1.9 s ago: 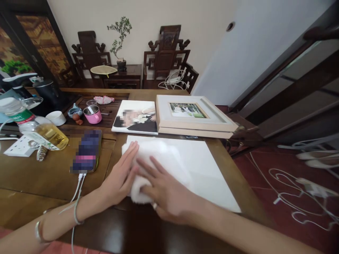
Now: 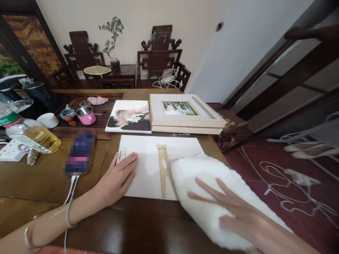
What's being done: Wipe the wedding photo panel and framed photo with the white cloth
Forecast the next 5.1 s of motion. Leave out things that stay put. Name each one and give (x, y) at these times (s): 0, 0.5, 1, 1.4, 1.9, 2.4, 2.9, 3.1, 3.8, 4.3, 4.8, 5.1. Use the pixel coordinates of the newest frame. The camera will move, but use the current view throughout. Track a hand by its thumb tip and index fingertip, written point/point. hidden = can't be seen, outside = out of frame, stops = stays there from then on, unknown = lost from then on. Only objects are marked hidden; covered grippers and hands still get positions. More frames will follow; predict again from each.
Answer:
white cloth: (217, 194) (191, 146) (209, 191) (179, 155) (170, 165) (179, 198) (161, 150) (153, 192) (138, 143) (197, 150) (200, 161) (193, 147)
black wedding photo panel with white back: (165, 168) (168, 168) (166, 169) (165, 173) (167, 169) (169, 156) (172, 170) (172, 166) (168, 171) (167, 168) stops
left hand: (134, 173)/(141, 161) (133, 173)/(141, 161) (133, 173)/(142, 160) (133, 173)/(142, 160) (132, 170)/(140, 158) (131, 171)/(140, 158) (130, 167)/(135, 147) (129, 165)/(131, 144) (133, 174)/(144, 162) stops
right hand: (233, 230)/(215, 229) (202, 169)/(185, 167) (239, 223)/(210, 211) (185, 182)/(164, 175) (188, 193)/(166, 191) (168, 231)/(161, 234) (158, 174)/(142, 167) (159, 223)/(144, 227) (140, 152)/(128, 155) (210, 176)/(191, 169) (222, 188)/(199, 182) (201, 171)/(183, 167)

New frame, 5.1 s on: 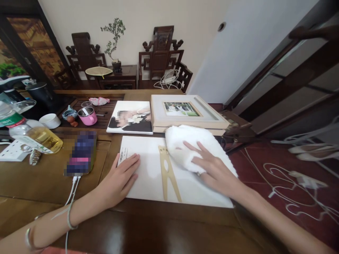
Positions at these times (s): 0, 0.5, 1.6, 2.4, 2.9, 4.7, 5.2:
white cloth: (196, 148) (201, 183) (169, 148) (204, 149) (228, 203) hidden (224, 140)
black wedding photo panel with white back: (169, 169) (162, 169) (166, 172) (170, 169) (170, 168) (206, 225) (143, 209)
left hand: (135, 175)/(144, 162) (135, 175)/(144, 162) (132, 171)/(142, 160) (135, 174)/(143, 162) (133, 172)/(140, 160) outside/(135, 228) unknown
right hand: (204, 173)/(185, 169) (231, 213)/(199, 197) (164, 169)/(150, 159) (216, 176)/(192, 166) (257, 240)/(232, 227) (288, 169)/(283, 143) (240, 167)/(221, 155)

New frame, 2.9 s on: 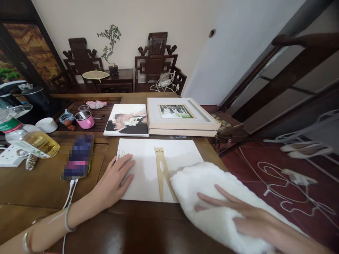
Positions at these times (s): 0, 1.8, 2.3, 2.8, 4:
white cloth: (220, 201) (299, 199) (205, 138) (195, 195) (195, 195)
black wedding photo panel with white back: (165, 169) (194, 220) (139, 209) (114, 204) (116, 141)
white wedding portrait panel: (127, 120) (127, 120) (127, 120) (120, 122) (112, 111)
left hand: (130, 174)/(137, 162) outside/(132, 229) unknown
right hand: (248, 236)/(224, 224) (257, 165)/(254, 143) (227, 166)/(211, 155) (136, 140)/(134, 135) (126, 120)/(123, 113)

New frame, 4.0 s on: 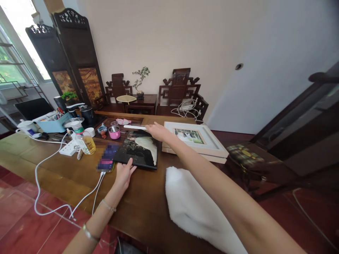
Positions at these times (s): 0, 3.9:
white wedding portrait panel: (138, 128) (146, 134)
left hand: (132, 158)/(130, 156) (169, 133)/(165, 130)
right hand: (147, 136)/(146, 130) (209, 136)/(213, 135)

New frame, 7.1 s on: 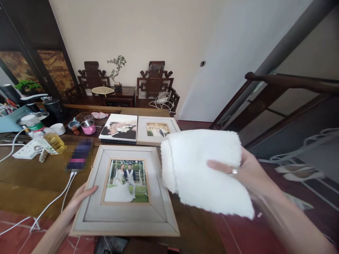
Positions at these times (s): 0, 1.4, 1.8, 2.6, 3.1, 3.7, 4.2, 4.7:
white cloth: (206, 169) (164, 153) (171, 200) (177, 202) (168, 152) (171, 172) (177, 195) (167, 152)
framed green garden wedding photo: (126, 182) (140, 180) (137, 177) (141, 175) stops
left hand: (99, 185)/(100, 181) (110, 180)/(123, 165) (112, 178)/(123, 163) (114, 175)/(123, 160) stops
right hand: (206, 158)/(211, 147) (169, 167)/(151, 162) (169, 217)/(152, 218) (182, 222)/(158, 219) (171, 168)/(154, 163) (174, 191)/(154, 179) (174, 206)/(150, 198) (167, 169)/(150, 160)

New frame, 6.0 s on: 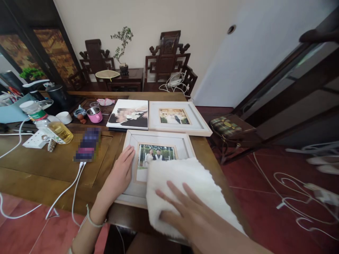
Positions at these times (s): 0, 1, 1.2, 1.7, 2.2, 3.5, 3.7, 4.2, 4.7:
white cloth: (185, 194) (169, 156) (157, 150) (205, 179) (154, 127) (204, 166) (189, 138) (198, 204) (177, 150)
right hand: (192, 223)/(157, 212) (170, 179)/(147, 171) (150, 174)/(135, 165) (209, 209)/(189, 213) (159, 144)/(144, 142) (209, 186)/(181, 174) (187, 152)/(170, 143) (197, 228)/(169, 220) (175, 168)/(155, 162)

